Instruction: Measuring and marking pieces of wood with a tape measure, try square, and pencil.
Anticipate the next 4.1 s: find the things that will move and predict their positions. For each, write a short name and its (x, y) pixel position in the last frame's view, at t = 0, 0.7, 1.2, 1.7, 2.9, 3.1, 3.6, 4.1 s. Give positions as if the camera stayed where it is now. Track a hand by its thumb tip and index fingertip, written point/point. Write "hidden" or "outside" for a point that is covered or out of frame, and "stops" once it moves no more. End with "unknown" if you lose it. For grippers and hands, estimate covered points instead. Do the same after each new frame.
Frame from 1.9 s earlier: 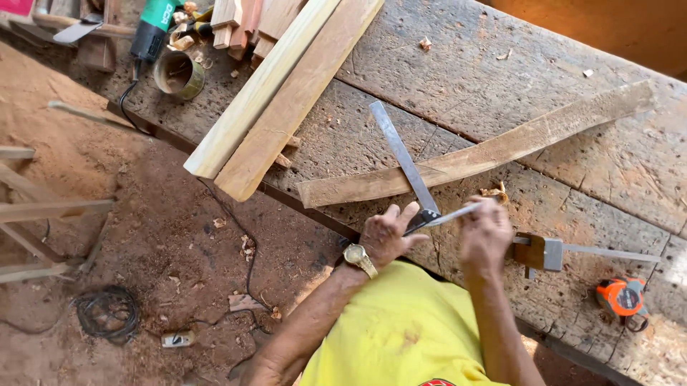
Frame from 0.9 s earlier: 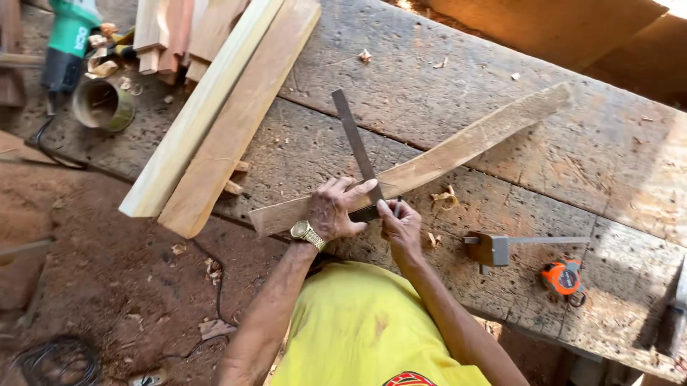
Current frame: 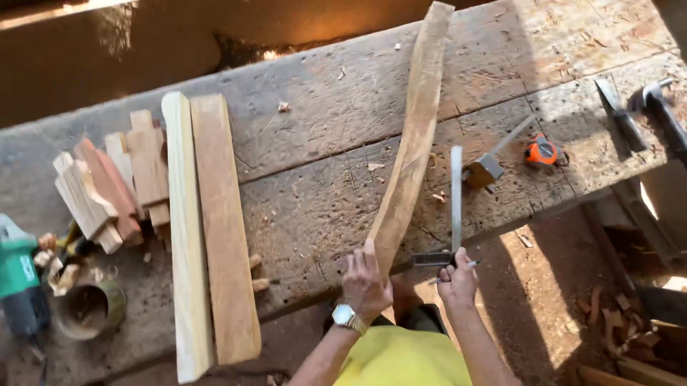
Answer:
curved wooden piece: (416, 139) (426, 153) (421, 153) (426, 142) (415, 112) (413, 116) stops
metal try square with dark handle: (456, 209) (447, 224) (440, 222) (433, 182) (365, 157) stops
gray marking pencil: (470, 265) (457, 274) (462, 268) (477, 228) (423, 165) stops
left hand: (380, 272)/(368, 237) (389, 285)/(374, 255) (387, 288)/(369, 259) (397, 263)/(356, 227) (405, 203)/(398, 165) (405, 203)/(397, 166) (404, 202)/(398, 166) (407, 198)/(397, 161)
right hand: (463, 250)/(465, 254) (449, 256)/(451, 264) (450, 256)/(454, 259) (464, 216)/(465, 220) (408, 171)/(414, 173) stops

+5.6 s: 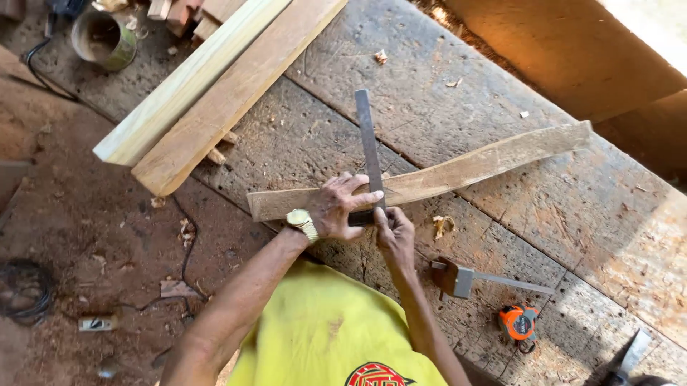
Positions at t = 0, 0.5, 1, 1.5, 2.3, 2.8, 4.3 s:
curved wooden piece: (424, 183) (353, 197) (336, 196) stops
metal try square with dark handle: (371, 161) (515, 192) (423, 150) (414, 149) stops
gray marking pencil: hidden (517, 272) (441, 214) (439, 213) (436, 218) (439, 214) (452, 196)
left hand: (359, 224)/(382, 193) (256, 215)/(274, 190) (396, 216)/(426, 174) (397, 213)/(426, 176) (389, 216)/(420, 191) (390, 214)/(423, 183) (388, 217)/(425, 184)
right hand: (378, 211)/(373, 217) (511, 249)/(506, 260) (432, 200)/(427, 205) (430, 196)/(428, 202) (427, 203)/(428, 207) (428, 197)/(428, 203) (450, 192)/(444, 181)

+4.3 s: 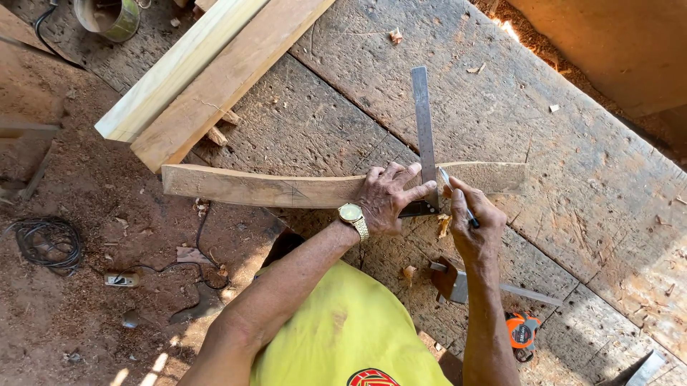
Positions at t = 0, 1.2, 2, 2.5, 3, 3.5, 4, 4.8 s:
curved wooden piece: (343, 191) (327, 191) (376, 204) (372, 199) (375, 198) (377, 196) (373, 195) (371, 193)
metal try square with dark handle: (425, 145) (452, 213) (334, 198) (307, 165) (310, 167) (311, 166) (302, 160) (302, 157)
gray marking pencil: (459, 198) hidden (351, 259) (301, 240) (295, 239) (300, 245) (316, 223) (322, 217)
left hand: (393, 214)/(434, 181) (237, 187)/(244, 174) (303, 210)/(294, 181) (283, 227)/(308, 190) (290, 218)/(315, 192) (296, 217)/(313, 196) (283, 216)/(304, 193) (277, 216)/(301, 193)
right hand: (457, 194)/(452, 181) (431, 269)/(428, 283) (336, 239)/(334, 243) (301, 214)/(311, 215) (306, 208)/(303, 219) (297, 218)/(300, 222) (322, 216)/(315, 205) (310, 204)/(304, 205)

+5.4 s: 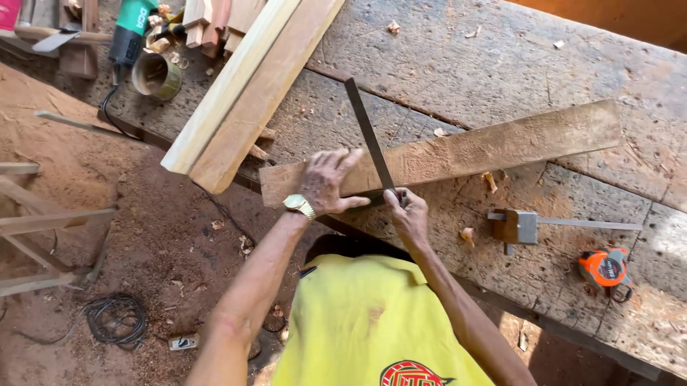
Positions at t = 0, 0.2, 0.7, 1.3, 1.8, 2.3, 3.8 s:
curved wooden piece: (445, 158) (408, 168) (386, 172) (394, 168) (392, 168) (388, 173) (380, 170)
metal try square with dark handle: (372, 145) (419, 162) (452, 134) (452, 131) (449, 131) (449, 131) (456, 127)
gray marking pencil: (404, 199) (452, 218) (485, 198) (488, 193) (483, 195) (556, 206) (512, 174)
left hand: (371, 201)/(363, 150) (331, 207)/(328, 160) (465, 210)/(469, 143) (451, 191)/(479, 147) (454, 190)/(478, 147) (454, 191)/(473, 150) (449, 183)/(463, 146)
right hand: (387, 194)/(385, 197) (435, 213)/(430, 216) (475, 183)/(470, 188) (477, 175)/(471, 182) (475, 178)/(469, 184) (610, 182)/(568, 187) (496, 159)/(488, 188)

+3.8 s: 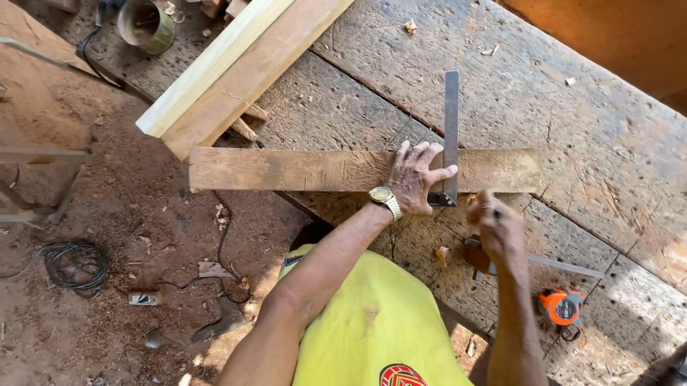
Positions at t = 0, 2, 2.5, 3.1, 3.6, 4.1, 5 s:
curved wooden piece: (365, 170) (426, 150) (421, 154) (419, 150) (422, 149) (408, 123) (382, 111)
metal try square with dark handle: (451, 142) (658, 274) stops
gray marking pencil: (492, 210) hidden (635, 329) (640, 326) (639, 330) (632, 330) (637, 328)
left hand: (429, 201)/(453, 168) (328, 224)/(321, 182) (311, 227)/(307, 210) (312, 226)/(308, 208) (312, 222)/(310, 207) (320, 223)/(303, 209) (317, 223)/(282, 192)

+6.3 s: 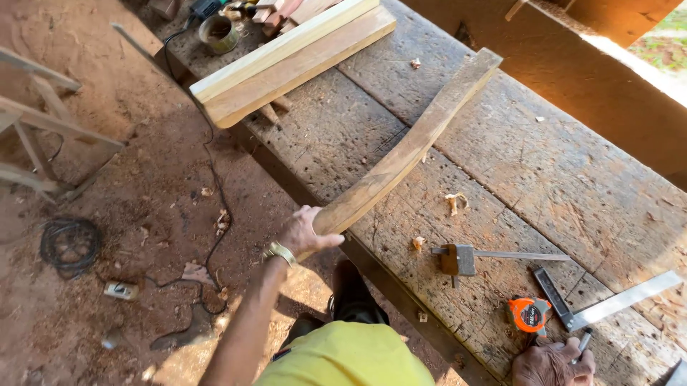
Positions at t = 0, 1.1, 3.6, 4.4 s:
curved wooden piece: (406, 155) (433, 175) (436, 189) (405, 194)
gray marking pencil: (582, 344) (572, 343) (564, 347) (544, 350)
left hand: (341, 238)/(319, 207) (325, 258)/(303, 217) (279, 215)/(277, 199) (390, 289)/(387, 286)
right hand: (559, 341)/(571, 342) (546, 340)/(560, 341) (521, 354)/(516, 360) (553, 334)/(566, 334)

